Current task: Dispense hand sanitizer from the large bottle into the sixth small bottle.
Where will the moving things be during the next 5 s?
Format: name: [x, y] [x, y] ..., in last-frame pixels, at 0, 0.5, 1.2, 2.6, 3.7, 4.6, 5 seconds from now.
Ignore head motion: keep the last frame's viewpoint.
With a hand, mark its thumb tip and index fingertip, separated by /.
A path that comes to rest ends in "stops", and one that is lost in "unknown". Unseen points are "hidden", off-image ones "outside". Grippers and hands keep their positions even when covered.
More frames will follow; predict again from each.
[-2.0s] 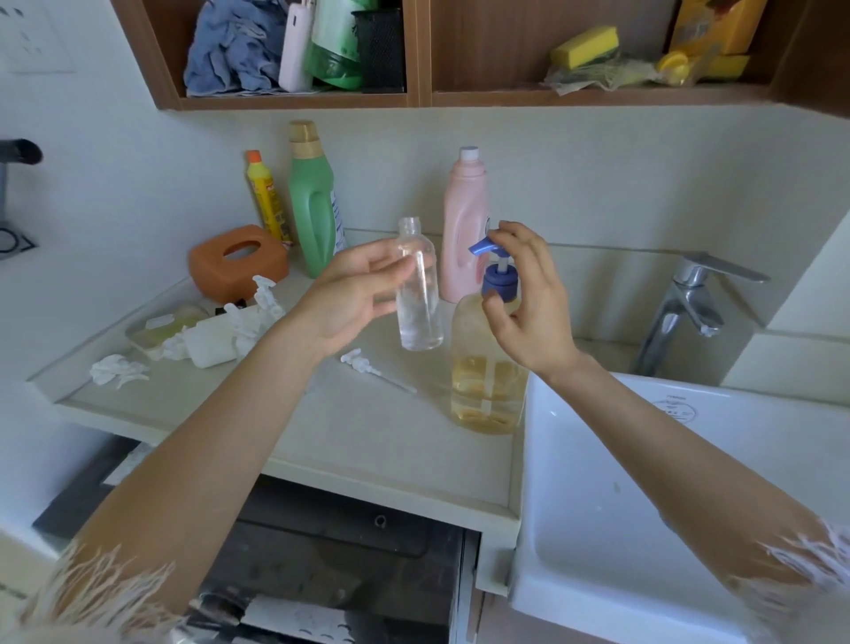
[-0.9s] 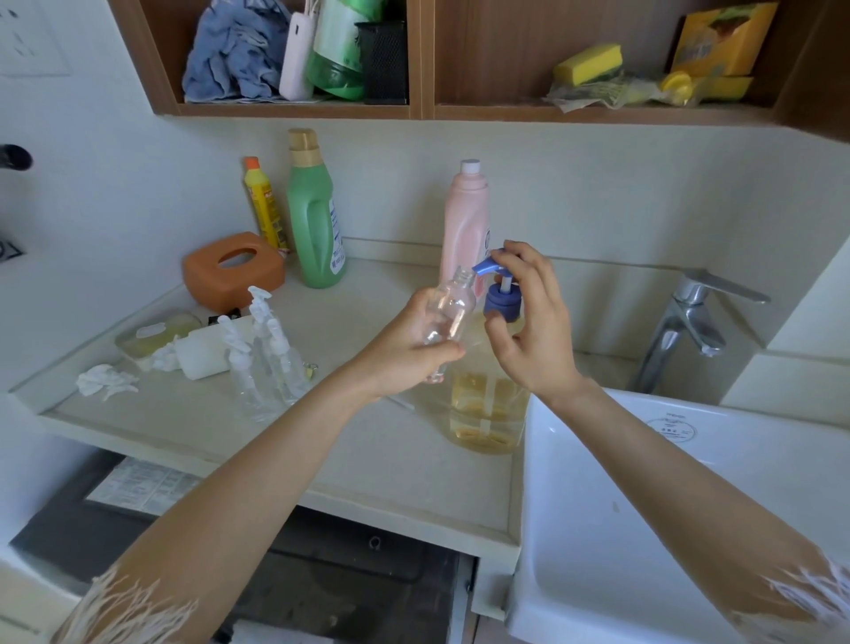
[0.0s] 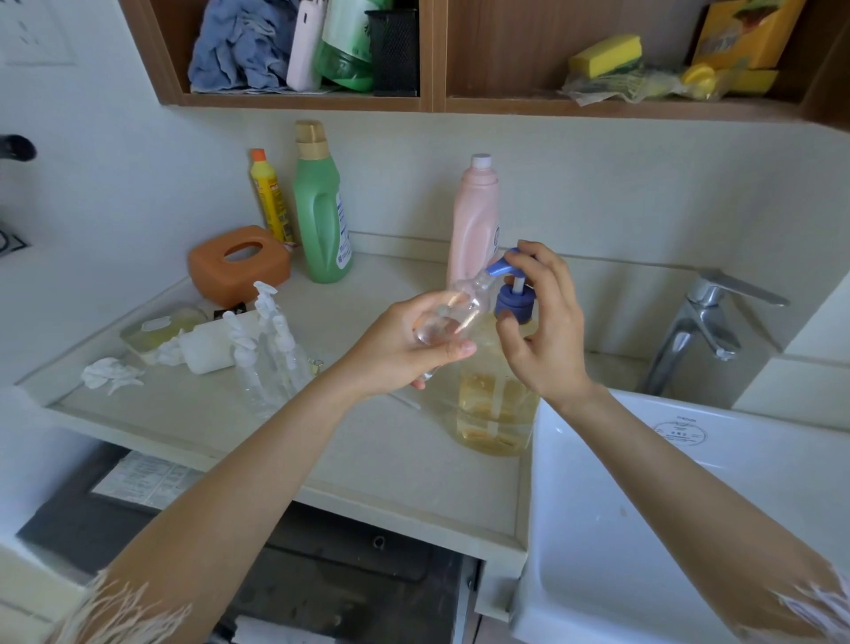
small clear plastic bottle: [449, 316] [449, 321] [457, 323] [450, 335] [448, 333] [453, 320] [449, 331]
left hand: [473, 342]/[471, 302] [462, 314]/[468, 300] [469, 341]/[467, 307] [460, 332]/[458, 315] [460, 334]/[450, 331] [470, 327]/[456, 317] [456, 317]/[464, 325]
right hand: [516, 311]/[510, 258] [522, 302]/[507, 263] [526, 289]/[506, 256] [521, 284]/[504, 273] [523, 286]/[503, 276] [516, 295]/[509, 263] [526, 294]/[505, 274]

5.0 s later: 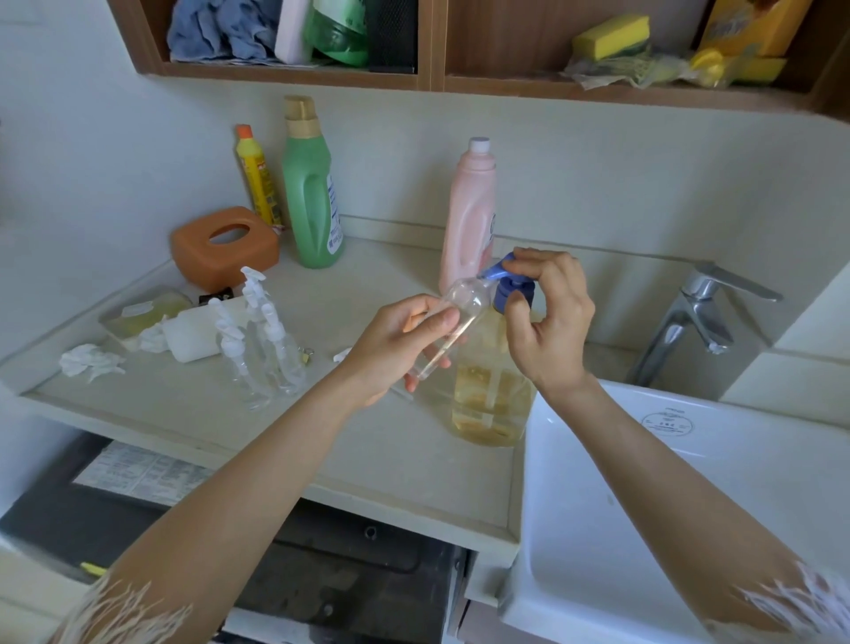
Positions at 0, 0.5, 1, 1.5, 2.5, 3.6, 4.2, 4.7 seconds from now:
small clear plastic bottle: [448, 324] [450, 311] [450, 328] [450, 309] [452, 310] [457, 302] [449, 302] [443, 301]
left hand: [455, 310]/[463, 318] [468, 308]/[450, 306] [458, 308]/[463, 321] [459, 302]/[464, 293] [460, 298]/[465, 288] [475, 322]/[463, 284] [465, 333]/[453, 288] [461, 321]/[454, 277]
right hand: [527, 287]/[506, 266] [513, 291]/[509, 252] [518, 288]/[506, 272] [515, 289]/[508, 253] [518, 279]/[510, 244] [526, 275]/[513, 251] [527, 269]/[503, 250] [512, 283]/[502, 257]

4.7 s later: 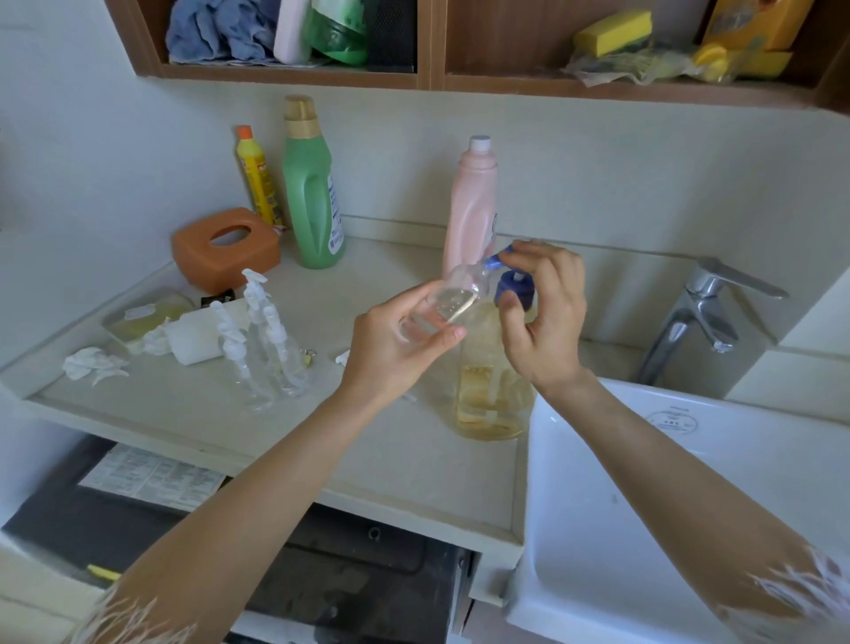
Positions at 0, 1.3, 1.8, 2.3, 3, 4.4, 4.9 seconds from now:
small clear plastic bottle: [445, 304] [451, 320] [456, 311] [452, 324] [460, 313] [455, 304] [448, 315]
left hand: [463, 324]/[456, 279] [456, 314]/[461, 292] [475, 318]/[469, 283] [465, 321]/[464, 295] [475, 310]/[472, 283] [472, 310]/[467, 272] [471, 318]/[465, 288]
right hand: [514, 285]/[503, 259] [512, 279]/[497, 271] [523, 265]/[505, 244] [524, 278]/[499, 268] stops

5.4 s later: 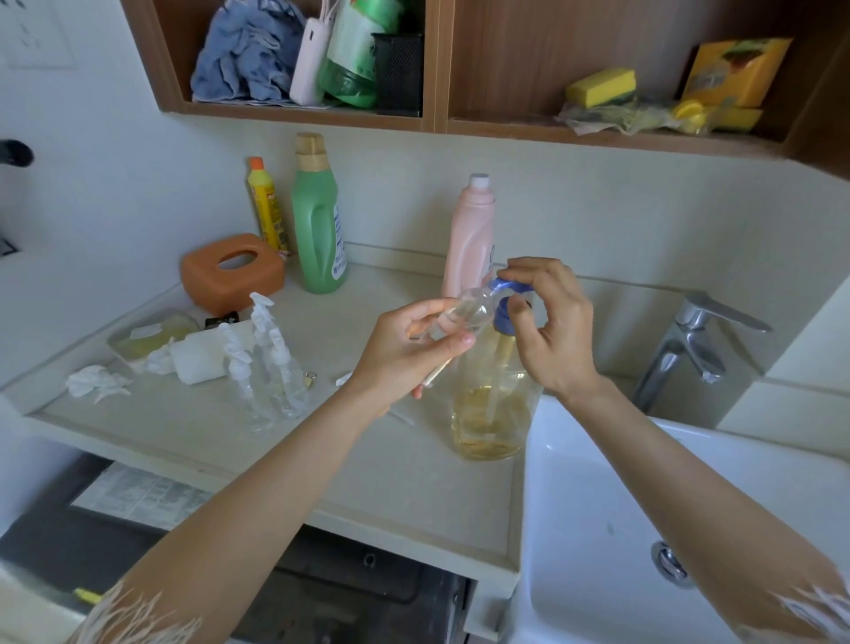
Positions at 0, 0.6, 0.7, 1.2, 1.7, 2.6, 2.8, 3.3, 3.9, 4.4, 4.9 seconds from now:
small clear plastic bottle: [453, 331] [449, 340] [448, 335] [453, 328] [451, 331] [406, 312] [421, 317] [455, 332] stops
left hand: [472, 331]/[468, 298] [467, 340]/[464, 310] [468, 333]/[463, 305] [471, 327]/[469, 301] [470, 338]/[467, 330] [421, 316]/[423, 291] [443, 331]/[432, 305] [474, 337]/[468, 315] [477, 331]/[473, 314] stops
right hand: [521, 292]/[501, 277] [518, 310]/[494, 294] [518, 307]/[495, 289] [505, 307]/[499, 280] [515, 308]/[495, 291] [509, 302]/[490, 278] [511, 302]/[491, 276] [515, 299]/[495, 276] [517, 305]/[491, 293] [512, 307]/[499, 279] [515, 315]/[499, 286]

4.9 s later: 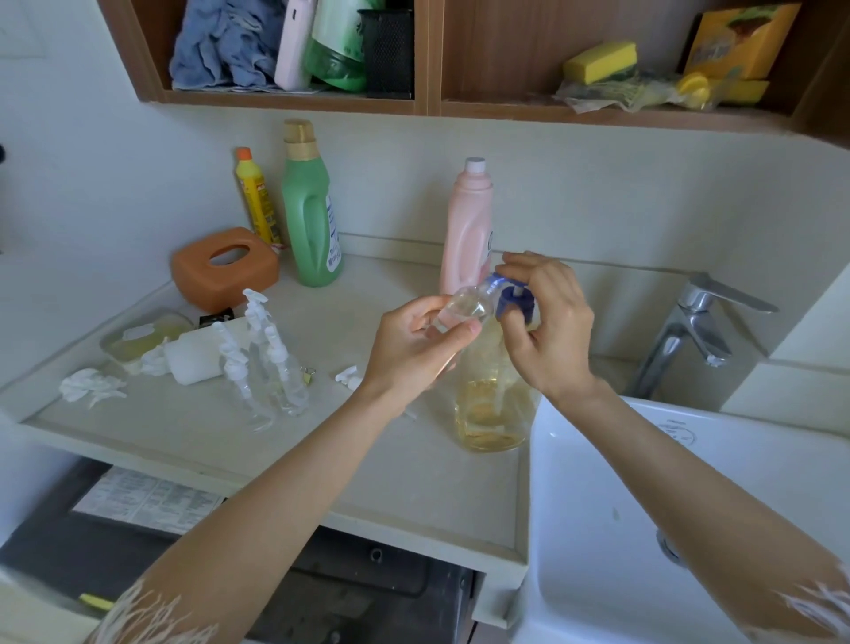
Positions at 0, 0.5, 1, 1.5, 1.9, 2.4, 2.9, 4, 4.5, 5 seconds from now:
small clear plastic bottle: [457, 324] [456, 328] [457, 331] [461, 341] [459, 342] [462, 336] [463, 346] [461, 344] [460, 342] [421, 344]
left hand: [479, 321]/[474, 308] [478, 328]/[471, 310] [475, 317]/[474, 305] [481, 309]/[487, 310] [481, 310]/[484, 308] [490, 313]/[479, 298] [486, 321]/[483, 307] [486, 318]/[483, 306] [486, 317]/[479, 304] [439, 326]/[444, 287]
right hand: [517, 304]/[499, 274] [523, 295]/[499, 280] [529, 280]/[504, 267] [524, 291]/[497, 279] [524, 286]/[498, 275] [517, 295]/[501, 262] [519, 293]/[499, 280] [524, 289]/[499, 276] [522, 292]/[496, 275] [533, 286]/[500, 262]

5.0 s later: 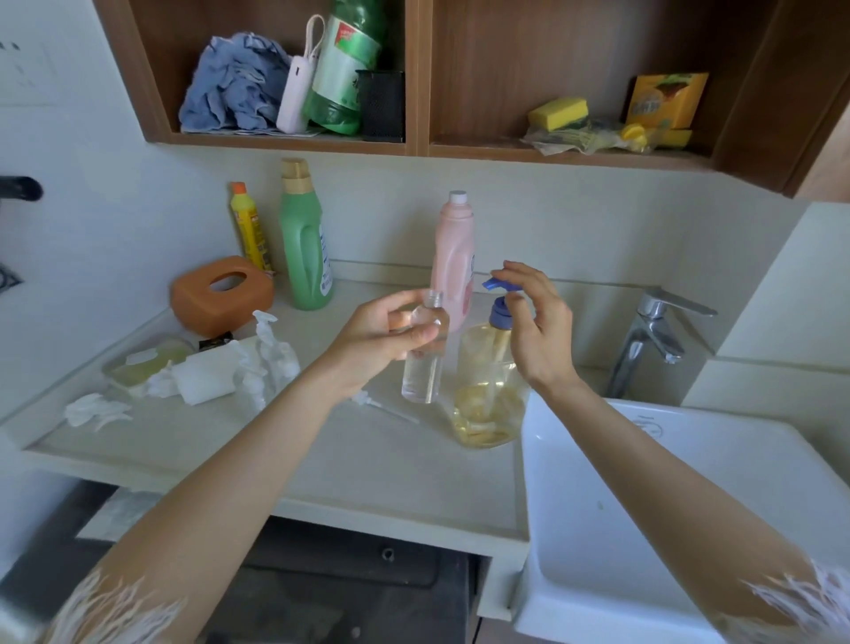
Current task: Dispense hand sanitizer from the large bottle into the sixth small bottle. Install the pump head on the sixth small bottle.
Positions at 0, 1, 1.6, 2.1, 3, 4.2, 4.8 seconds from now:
small clear plastic bottle: [425, 349] [283, 436] [303, 439] [311, 445] [313, 448] [332, 438] [341, 437]
white pump head with dip tube: [365, 398] [354, 333] [337, 349] [326, 404] [334, 416] [352, 403] hidden
left hand: [441, 333]/[442, 301] [316, 435]/[311, 403] [339, 436]/[337, 409] [340, 435]/[347, 414] [346, 434]/[353, 407] [361, 433]/[361, 402] [427, 358]/[423, 314]
right hand: [516, 297]/[488, 279] [356, 332]/[361, 315] [338, 359]/[351, 323] [323, 416]/[322, 356] [324, 420]/[345, 403] [336, 392]/[365, 389] [511, 385]/[564, 344]

